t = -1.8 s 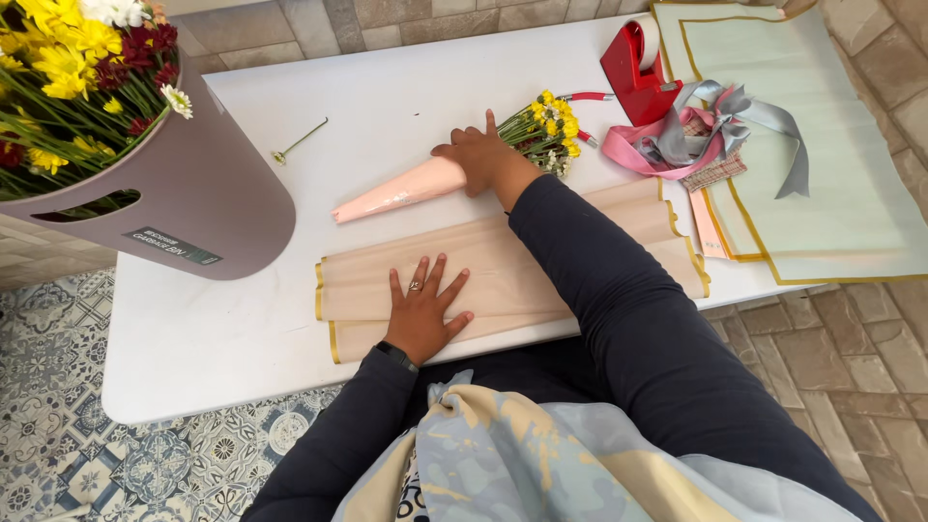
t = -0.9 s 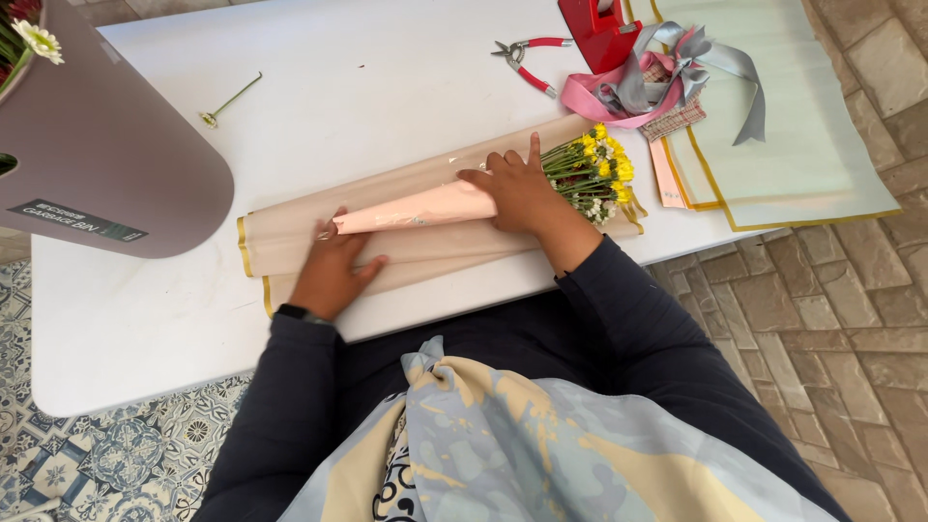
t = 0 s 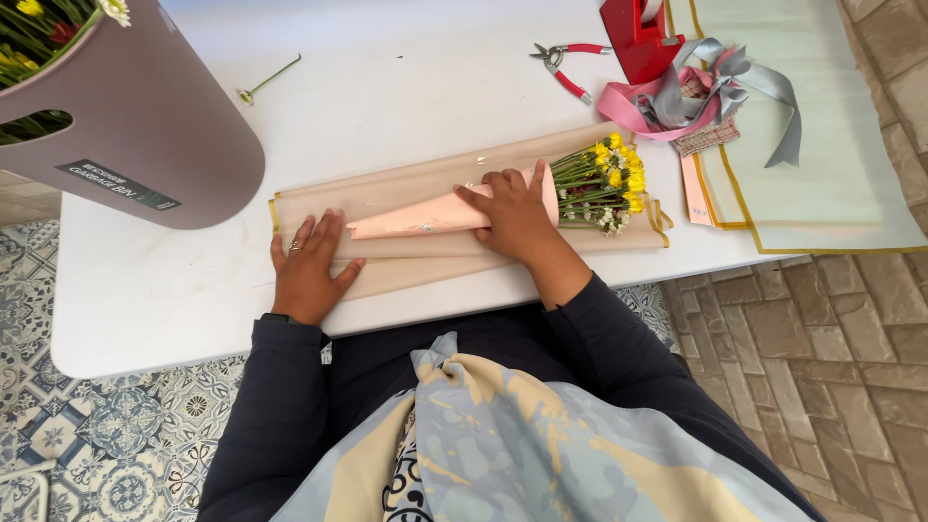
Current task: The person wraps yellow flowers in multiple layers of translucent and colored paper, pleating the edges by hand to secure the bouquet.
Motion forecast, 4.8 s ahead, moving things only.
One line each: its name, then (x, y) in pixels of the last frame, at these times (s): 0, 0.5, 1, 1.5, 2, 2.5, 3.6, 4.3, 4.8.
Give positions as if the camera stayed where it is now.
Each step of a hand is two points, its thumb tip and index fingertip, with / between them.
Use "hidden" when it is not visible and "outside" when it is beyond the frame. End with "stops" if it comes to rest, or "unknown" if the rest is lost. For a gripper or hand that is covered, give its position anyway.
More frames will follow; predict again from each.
yellow flower bouquet in pink paper cone: (497, 203) (497, 202) (480, 205) (482, 204) (475, 204) (473, 205) (477, 207) (481, 205) (488, 205)
translucent beige wrapping paper with gold trim: (467, 236) (458, 235) (445, 236) (445, 240) (443, 240) (443, 240) (443, 240) (443, 240) (451, 238)
left hand: (357, 261)/(344, 222) (355, 262)/(359, 227) (376, 262)/(371, 220) (375, 260)/(371, 226) (463, 229)/(452, 187) (467, 226)/(465, 188) (471, 230)/(468, 191) (453, 222)/(449, 190) (434, 174)/(422, 151)
right hand: (481, 230)/(463, 195) (434, 235)/(429, 197) (413, 234)/(408, 199) (479, 222)/(464, 180) (542, 227)/(538, 177) (548, 220)/(544, 179) (560, 230)/(547, 181) (469, 240)/(462, 189) (469, 224)/(465, 191)

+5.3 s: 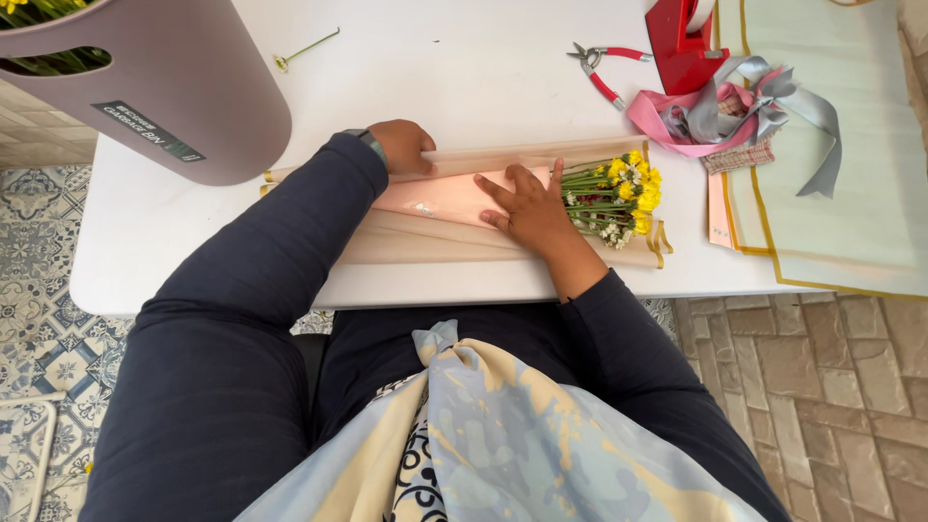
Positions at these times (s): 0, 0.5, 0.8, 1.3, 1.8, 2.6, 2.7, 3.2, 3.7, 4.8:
left hand: (431, 168)/(428, 159) (445, 203)/(444, 185) (449, 207)/(445, 195) (430, 195)/(427, 170) (458, 183)/(461, 161) (460, 193)/(454, 179) (457, 191)/(452, 176) (490, 246)/(497, 202) (517, 229)/(513, 187) (529, 231)/(514, 185)
right hand: (482, 212)/(484, 182) (480, 218)/(495, 183) (476, 220)/(510, 176) (476, 222)/(508, 171) (481, 219)/(511, 170) (478, 228)/(481, 192) (488, 228)/(485, 191) (505, 236)/(502, 189) (535, 245)/(544, 164) (536, 245)/(541, 184)

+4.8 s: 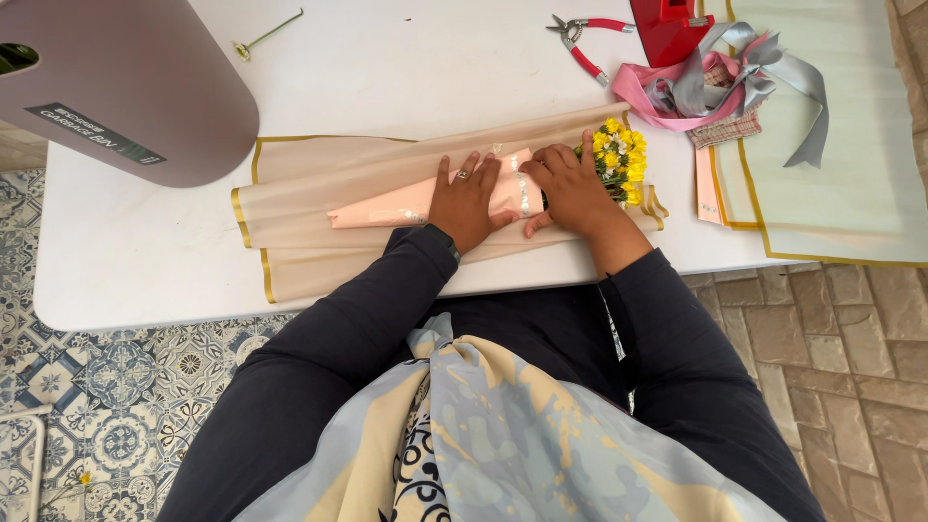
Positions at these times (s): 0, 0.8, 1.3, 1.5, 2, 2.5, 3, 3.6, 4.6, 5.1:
translucent beige wrapping paper with gold trim: (442, 218) (442, 218) (442, 218) (442, 218) (442, 218) (442, 218) (442, 218) (447, 227) (462, 224) (462, 226)
left hand: (517, 216)/(499, 169) (473, 223)/(466, 186) (473, 223)/(465, 194) (472, 220)/(464, 195) (474, 213)/(463, 193) (472, 213)/(467, 192) (435, 228)/(432, 194) (451, 169)/(443, 106) (471, 176)/(466, 173) (453, 173)/(462, 165)
right hand: (525, 231)/(527, 166) (518, 220)/(527, 166) (508, 218)/(510, 168) (496, 219)/(485, 182) (494, 220)/(489, 185) (496, 223)/(502, 181) (493, 220)/(498, 178) (495, 216)/(500, 175) (496, 215)/(509, 174) (497, 215)/(511, 175)

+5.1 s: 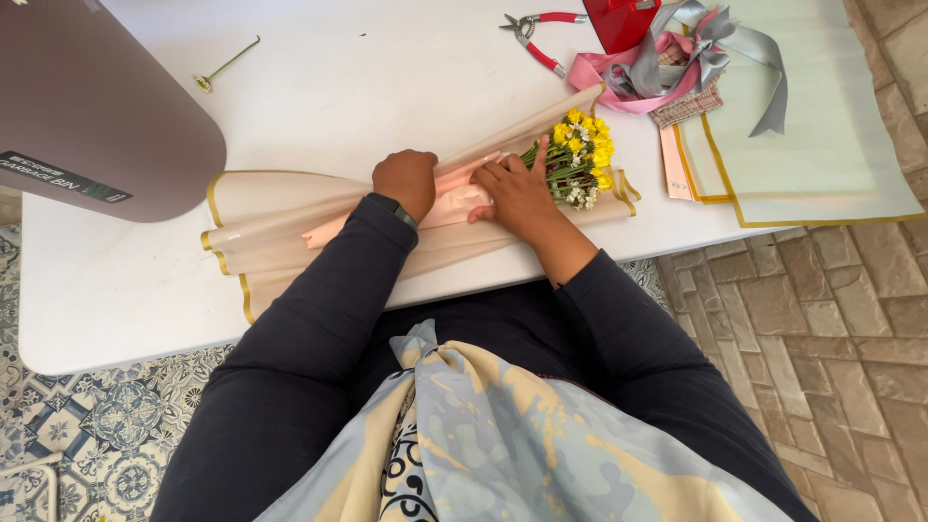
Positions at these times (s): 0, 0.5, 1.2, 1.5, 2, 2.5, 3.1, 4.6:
yellow flower bouquet in pink paper cone: (460, 199) (462, 199) (462, 204) (461, 203) (463, 204) (468, 200) (468, 208) (471, 218)
left hand: (423, 181)/(431, 173) (421, 176)/(405, 149) (436, 206)/(415, 193) (444, 232)/(406, 183) (435, 227)/(414, 198) (438, 224)/(420, 197) (429, 234)/(405, 189) (408, 232)/(388, 207)
right hand: (468, 218)/(477, 176) (471, 218)/(479, 178) (468, 220)/(475, 178) (469, 219)/(479, 176) (467, 184)/(463, 155) (456, 191)/(453, 180) (438, 192)/(439, 181) (445, 198)/(444, 185)

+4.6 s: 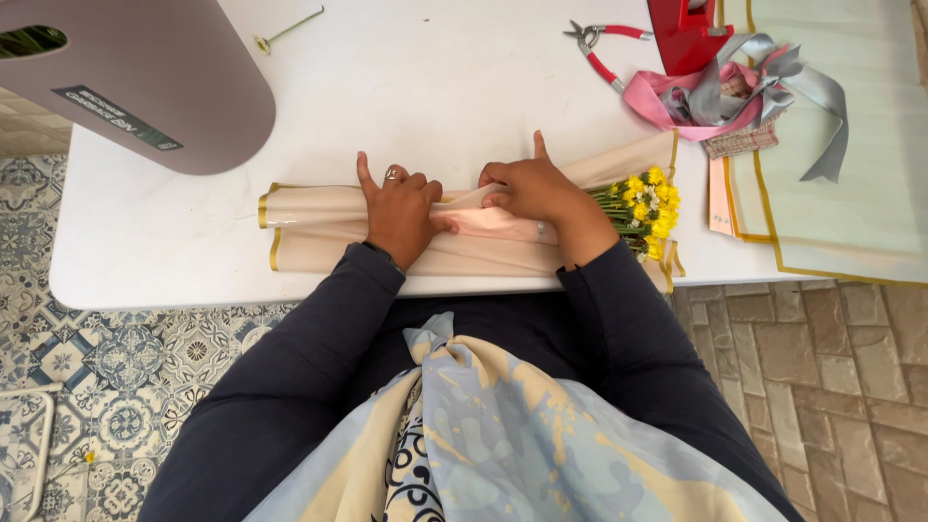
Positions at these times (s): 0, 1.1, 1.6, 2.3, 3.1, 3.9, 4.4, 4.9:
yellow flower bouquet in pink paper cone: (512, 219) (519, 209) (522, 210) (523, 203) (523, 205) (519, 200) stops
left hand: (447, 223)/(432, 195) (459, 188)/(463, 178) (454, 187)/(457, 183) (448, 190)/(449, 154) (483, 179)/(486, 170) (490, 173)/(476, 165) (482, 178)/(473, 182) (467, 197)/(458, 159)
right hand: (488, 195)/(489, 181) (485, 228)/(497, 187) (488, 230)/(502, 167) (488, 227)/(500, 195) (491, 223)/(507, 189) (493, 221)/(508, 162) (494, 221)/(507, 162) (494, 219)/(512, 153)

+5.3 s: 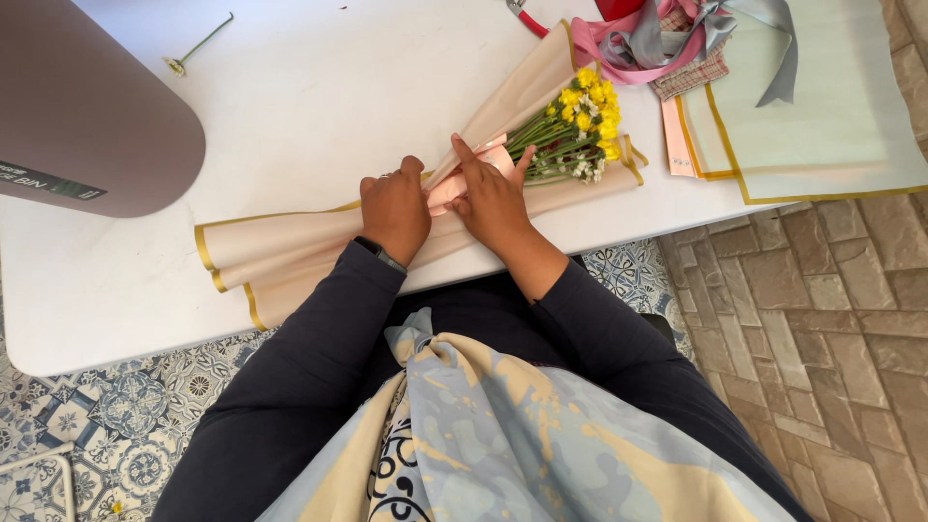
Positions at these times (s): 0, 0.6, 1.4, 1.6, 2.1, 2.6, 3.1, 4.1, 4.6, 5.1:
left hand: (422, 195)/(418, 180) (436, 213)/(422, 193) (419, 226)/(404, 197) (397, 228)/(387, 219) (388, 218)/(389, 225) (382, 235)/(381, 232) (374, 236)/(363, 233) (334, 311)/(310, 294) (453, 250)/(418, 199) (470, 259)/(421, 199)
right hand: (449, 205)/(456, 135) (447, 201)/(472, 133) (434, 199)/(421, 182) (433, 197)/(422, 183) (421, 206)/(417, 190) (422, 199)/(422, 189) (424, 203)/(425, 178) (428, 202)/(431, 185) (430, 199)/(431, 181) (462, 223)/(456, 189)

